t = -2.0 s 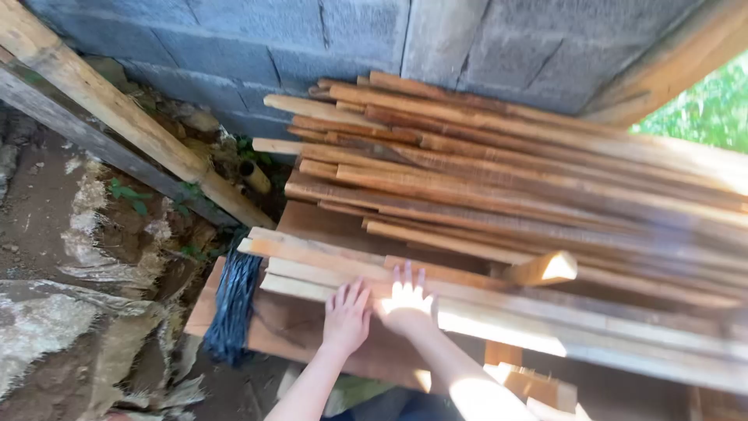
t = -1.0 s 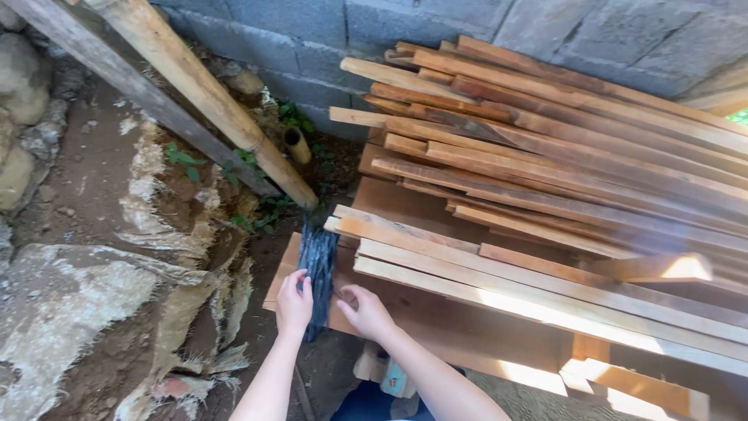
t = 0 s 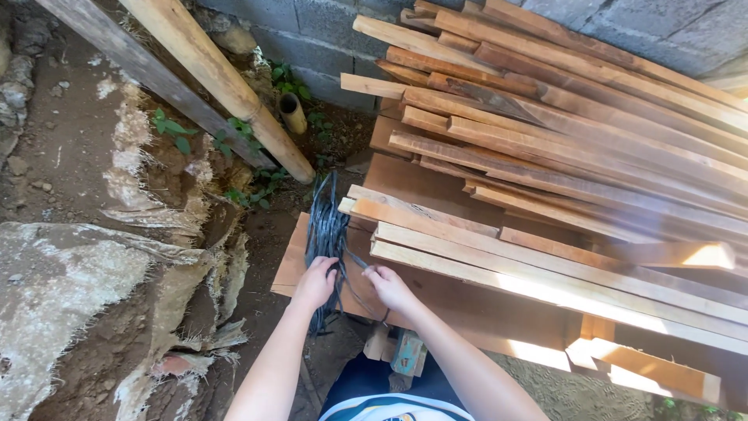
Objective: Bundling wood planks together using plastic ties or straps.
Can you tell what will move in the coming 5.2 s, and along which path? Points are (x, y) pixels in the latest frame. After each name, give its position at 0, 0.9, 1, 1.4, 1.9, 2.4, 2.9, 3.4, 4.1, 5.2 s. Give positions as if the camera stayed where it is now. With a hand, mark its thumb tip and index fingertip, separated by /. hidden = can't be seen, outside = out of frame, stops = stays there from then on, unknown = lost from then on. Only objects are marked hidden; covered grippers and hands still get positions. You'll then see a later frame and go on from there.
black plastic tie strip: (356, 260) (578, 280) (584, 277) (564, 290) (536, 280) (532, 282) (543, 280) (584, 294) (602, 279) (598, 260)
left hand: (334, 272)/(338, 261) (367, 297)/(366, 288) (405, 294)/(411, 287) (478, 305)/(475, 296) (497, 309)/(496, 304) (491, 308)/(492, 303) (514, 324)/(513, 319) (534, 342)/(535, 332) (586, 312)/(582, 302) (592, 332)/(588, 329)
right hand: (366, 271)/(363, 276) (566, 223)/(560, 218) (573, 220)/(563, 218) (554, 226)/(545, 241) (539, 233)/(529, 235) (540, 239)/(536, 243) (596, 266)/(568, 246) (601, 248)/(592, 255) (566, 305)/(564, 305) (617, 244)/(607, 254)

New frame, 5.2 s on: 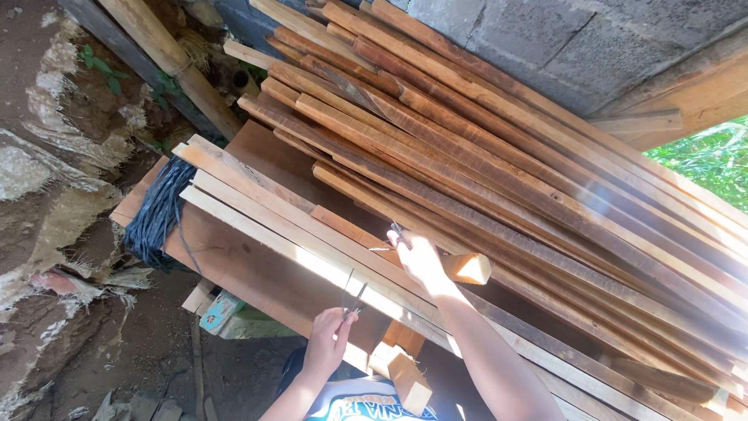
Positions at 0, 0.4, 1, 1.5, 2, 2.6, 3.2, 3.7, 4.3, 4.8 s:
black plastic tie strip: (380, 251) (383, 263) (375, 255) (375, 246) (372, 251) (382, 263) (396, 263) (391, 265) stops
left hand: (351, 321)/(356, 320) (392, 280)/(381, 242) (379, 272)/(386, 267) (381, 274)/(387, 268) (373, 258)/(380, 256) (397, 245)/(387, 254) (396, 256)/(391, 260) (397, 253)/(395, 257) stops
right hand: (392, 236)/(394, 249) (372, 224)/(373, 241) (394, 268)/(387, 259) (380, 254)/(372, 252) (392, 267)/(385, 258) (385, 268)/(380, 266) (406, 241)/(404, 255) (401, 245)/(408, 243) (406, 258)/(402, 265) (406, 263)/(402, 260)

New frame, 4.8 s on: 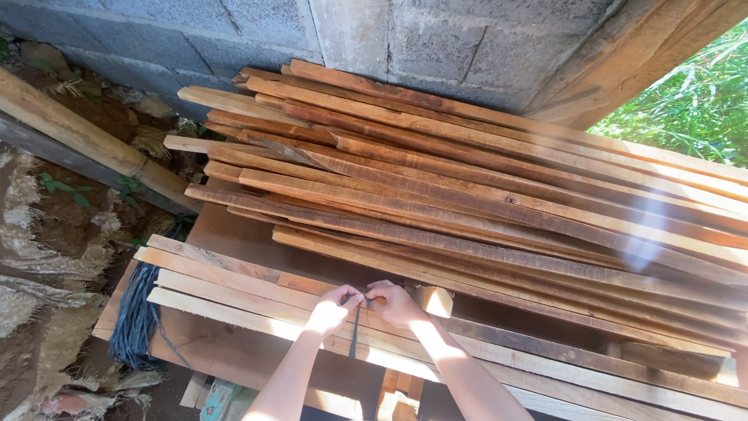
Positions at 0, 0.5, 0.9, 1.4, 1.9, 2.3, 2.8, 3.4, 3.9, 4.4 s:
left hand: (360, 298)/(363, 300) (365, 299)/(365, 310) (359, 321)/(360, 324) (365, 299)/(367, 321) (360, 324)/(360, 319) (357, 330)/(360, 315) (358, 318)/(360, 338) (359, 321)/(361, 340) (358, 323)/(360, 340) (363, 290)/(368, 301)
right hand: (374, 305)/(369, 304) (374, 284)/(366, 291) (371, 276)/(367, 288) (375, 272)/(367, 280) (363, 278)/(361, 283) (362, 269)/(355, 283) (364, 292)/(364, 291) (363, 274)/(360, 280) (366, 290)/(366, 294) (366, 286)/(369, 287)

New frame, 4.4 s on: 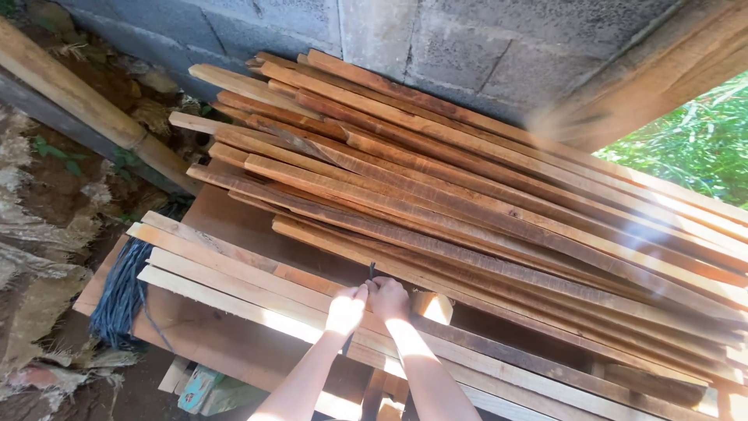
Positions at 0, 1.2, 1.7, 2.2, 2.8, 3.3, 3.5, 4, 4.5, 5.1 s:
left hand: (365, 289)/(369, 301) (357, 327)/(358, 313) (357, 331)/(359, 315) (348, 322)/(347, 323) (363, 273)/(369, 283) (359, 329)/(362, 315) (339, 321)/(339, 314) (358, 253)/(355, 258) (357, 283)/(361, 285) (372, 287)/(363, 284)
right hand: (368, 285)/(370, 286) (371, 297)/(368, 295) (368, 292)/(365, 292) (365, 285)/(364, 290) (363, 286)/(363, 285) (372, 270)/(373, 273) (371, 271)/(372, 271) (360, 284)/(360, 282) (366, 277)/(363, 285) (372, 274)/(367, 282)

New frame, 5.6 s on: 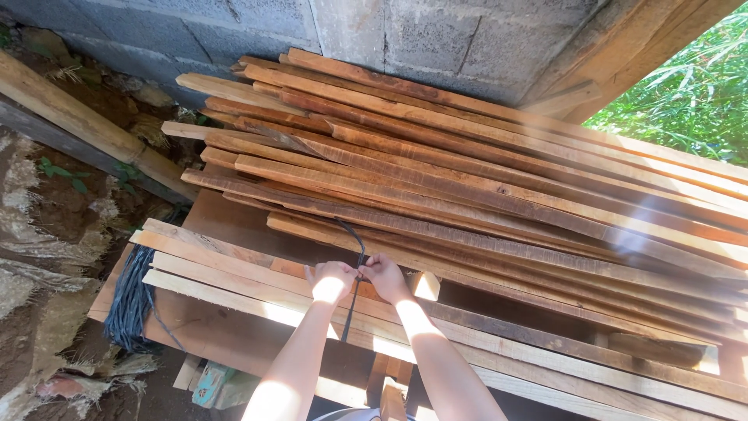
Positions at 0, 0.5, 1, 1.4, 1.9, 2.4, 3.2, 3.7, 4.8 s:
left hand: (354, 273)/(356, 276) (357, 273)/(359, 275) (357, 277)/(357, 277) (359, 276)/(359, 276) (359, 268)/(356, 268) (354, 261)/(350, 264) (359, 275)/(356, 275) (359, 274)/(357, 278) (337, 341)/(345, 281)
right hand: (362, 269)/(368, 263) (364, 273)/(356, 271) (358, 283)/(362, 283) (361, 284)/(364, 281) (364, 280)/(372, 279) (366, 299)/(372, 300) (357, 259)/(356, 268) (362, 252)/(356, 261) (354, 340)/(360, 281)

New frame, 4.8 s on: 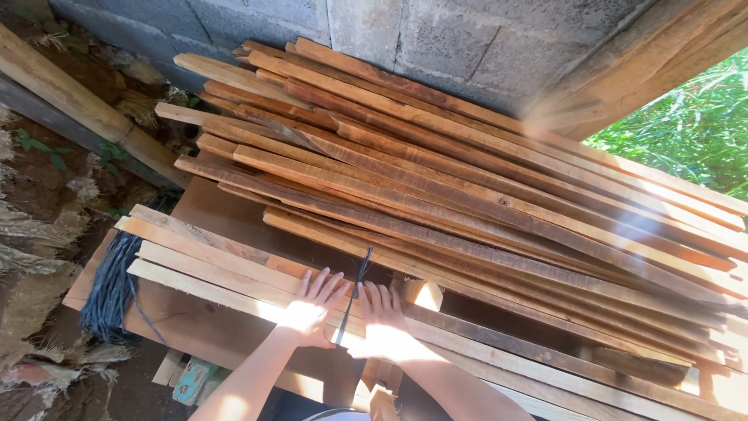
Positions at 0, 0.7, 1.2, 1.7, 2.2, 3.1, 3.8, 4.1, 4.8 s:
black plastic tie strip: hidden hidden hidden hidden (151, 264) (139, 272) (316, 307) (403, 363) (583, 384)
bundle of pale wood planks: (401, 330) (404, 326) (410, 313) (410, 313) (410, 313) (410, 313) (410, 313) (410, 313) (450, 328)
left hand: (332, 344)/(346, 283) (331, 343)/(346, 286) (281, 347)/(283, 333) (94, 334)/(98, 327) (78, 302)/(86, 296) (139, 307)/(148, 309) (226, 359)/(245, 345) (295, 389)/(317, 375) outside/(529, 373)
right hand: (352, 344)/(362, 285) (350, 349)/(360, 287) (317, 330)/(318, 295) (114, 332)/(107, 323) (150, 267)/(157, 267) (134, 276)/(144, 277) (312, 298)/(309, 301) (406, 354)/(400, 349) (581, 400)/(570, 399)

